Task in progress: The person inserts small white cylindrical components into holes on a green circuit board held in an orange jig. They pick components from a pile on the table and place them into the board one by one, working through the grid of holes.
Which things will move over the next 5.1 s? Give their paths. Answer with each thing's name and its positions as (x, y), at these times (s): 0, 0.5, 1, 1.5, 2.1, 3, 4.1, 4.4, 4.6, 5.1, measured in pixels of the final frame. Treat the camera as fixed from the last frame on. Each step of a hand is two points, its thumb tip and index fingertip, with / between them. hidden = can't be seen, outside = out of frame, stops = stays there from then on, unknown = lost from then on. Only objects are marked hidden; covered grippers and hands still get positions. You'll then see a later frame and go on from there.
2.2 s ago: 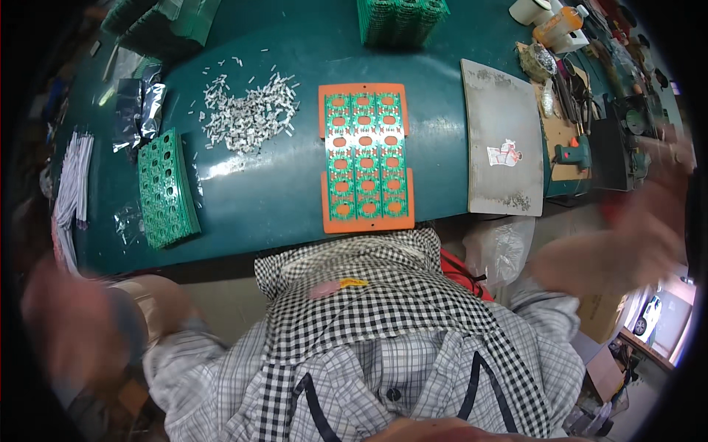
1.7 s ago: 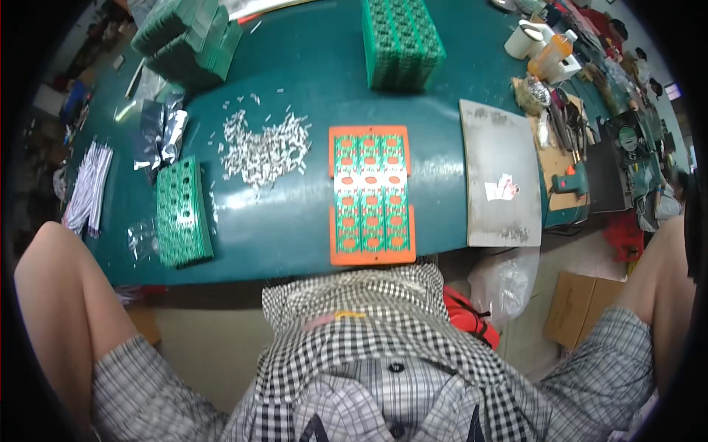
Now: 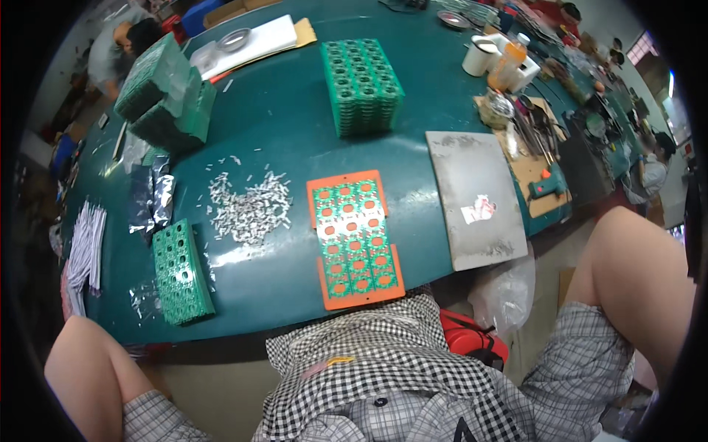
handful of small white components: hidden hidden hidden hidden hidden (253, 193) (340, 229) (345, 231) (346, 232) (351, 228)

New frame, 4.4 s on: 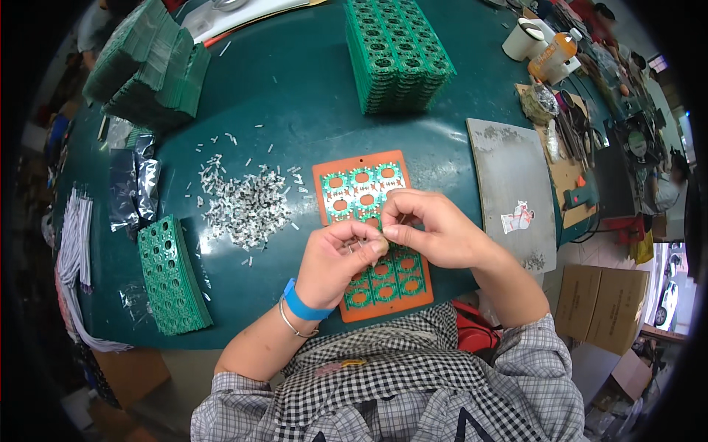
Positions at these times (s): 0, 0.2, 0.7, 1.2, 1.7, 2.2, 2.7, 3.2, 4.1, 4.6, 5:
handful of small white components: (371, 242) (372, 243) (377, 236) (362, 241) (358, 239) (365, 249) (361, 242) (359, 237) (354, 250) (371, 248) (368, 239)
left hand: (377, 241)/(381, 235) (375, 240)/(380, 242) (378, 233)/(388, 225) (361, 237)/(375, 227) (357, 237)/(372, 222) (363, 245)/(375, 231) (357, 236)/(370, 227) (354, 231)/(358, 225) (357, 229)/(372, 214) (364, 243)/(378, 236) (361, 233)/(371, 231)
right hand: (386, 232)/(392, 233) (389, 238)/(392, 237) (398, 193)/(399, 188) (396, 161)/(399, 159) (395, 159)/(397, 158) (393, 158)/(396, 157) (410, 157)/(403, 144) (375, 235)/(376, 224) (403, 181)/(406, 177) (397, 183)/(400, 174) (400, 219)/(398, 201)

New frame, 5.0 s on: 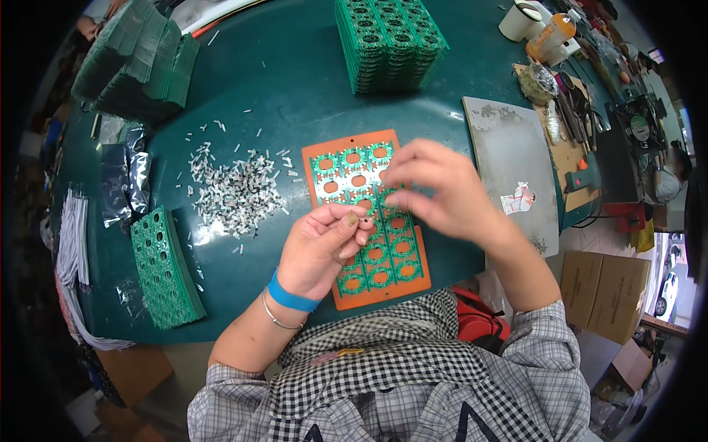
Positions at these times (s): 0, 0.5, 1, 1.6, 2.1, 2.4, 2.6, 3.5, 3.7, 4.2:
handful of small white components: (361, 221) (333, 215) (316, 208) (323, 221) (347, 225) (364, 230) (367, 235) (368, 241) (364, 235) (360, 231)
left hand: (353, 215)/(364, 213) (335, 207)/(340, 181) (314, 193)/(321, 165) (320, 197)/(337, 177) (343, 215)/(359, 209) (357, 228)/(360, 222) (363, 235)/(367, 227) (367, 236)/(375, 232) (361, 230)/(373, 227) (355, 224)/(364, 218)
right hand: (395, 200)/(392, 180) (394, 193)/(400, 184) (399, 187)/(402, 179) (400, 185)/(400, 178) (395, 188)/(392, 179) (396, 207)/(392, 188) (383, 241)/(379, 226) (404, 208)/(411, 204) stops

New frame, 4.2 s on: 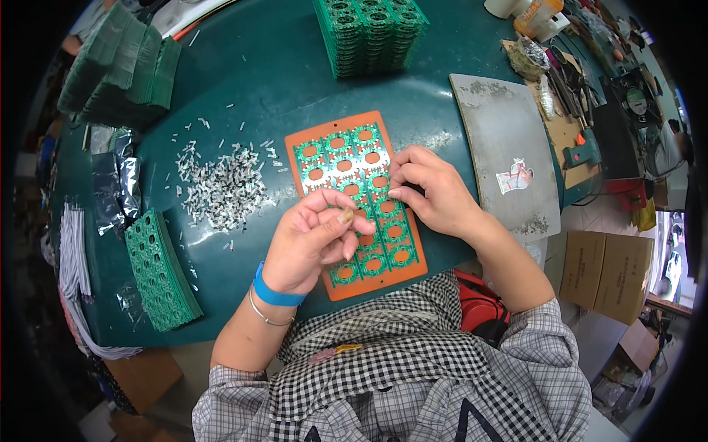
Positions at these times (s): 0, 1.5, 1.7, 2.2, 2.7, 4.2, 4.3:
handful of small white components: (347, 218) (274, 237) (279, 240) (305, 252) (360, 267) hidden hidden
left hand: (341, 211)/(351, 205) (266, 228)/(274, 198) (271, 227)/(285, 205) (301, 244)/(316, 245) (356, 264)/(363, 256) (352, 303)/(336, 293) (351, 305)/(334, 296)
right hand: (393, 194)/(399, 186) (405, 219)/(408, 213) (404, 218)/(409, 210) (401, 219)/(403, 212) (385, 262)/(383, 248) (412, 240)/(406, 234) (413, 231)/(406, 223)

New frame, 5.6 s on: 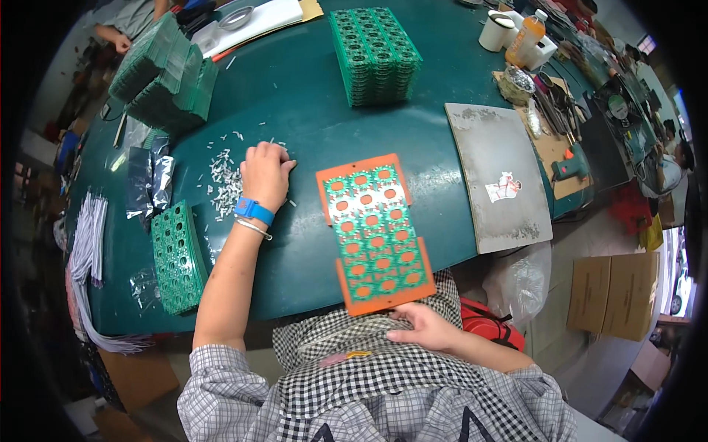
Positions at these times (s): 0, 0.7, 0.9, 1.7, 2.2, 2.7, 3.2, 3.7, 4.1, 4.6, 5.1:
handful of small white components: hidden (296, 175) (306, 182) (329, 198) (310, 189) (293, 183) (297, 182) (308, 187) (311, 189) stops
left hand: (289, 162)/(281, 160) (294, 167)/(303, 166) (302, 177)/(311, 172) (328, 197)/(337, 193) (309, 187)/(315, 188) (290, 180)/(300, 170) (293, 180)/(300, 175) (302, 183)/(307, 184) (306, 186)/(308, 185) (306, 186)/(309, 186) (308, 188)/(313, 189)
right hand: (391, 331)/(385, 310) (359, 171)/(350, 170) (338, 179)/(330, 175) (338, 183)/(343, 181) (349, 168)/(351, 165) (348, 174)/(351, 171) (346, 173)/(348, 170) (344, 176)/(347, 170) (343, 172)/(347, 168) (345, 173)/(347, 170) (339, 183)/(338, 174)

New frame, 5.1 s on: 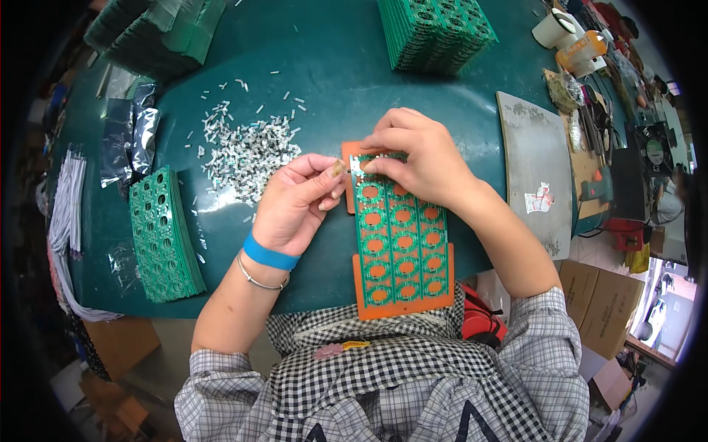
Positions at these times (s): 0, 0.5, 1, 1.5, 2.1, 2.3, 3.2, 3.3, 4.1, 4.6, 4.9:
handful of small white components: (340, 169) (303, 161) (308, 155) (326, 164) (353, 192) (356, 193) (373, 204) (374, 202) (300, 171) (313, 176) (335, 190)
left hand: (333, 166)/(339, 168) (309, 152)/(318, 134) (304, 149)/(318, 136) (319, 160)/(326, 158) (357, 187)/(346, 184) (357, 185)/(352, 183) (375, 201)/(382, 203) (375, 201)/(382, 203) (294, 165)/(301, 152) (311, 175)/(316, 167) (330, 187)/(330, 174)
right hand: (372, 163)/(373, 152) (388, 181)/(388, 173) (385, 178)/(389, 171) (381, 180)/(376, 171) (363, 185)/(359, 182) (364, 186)/(364, 186) (390, 196)/(392, 191) (390, 197)/(394, 193) (386, 206)/(388, 201) (384, 205)/(384, 199) (383, 207)/(380, 198)

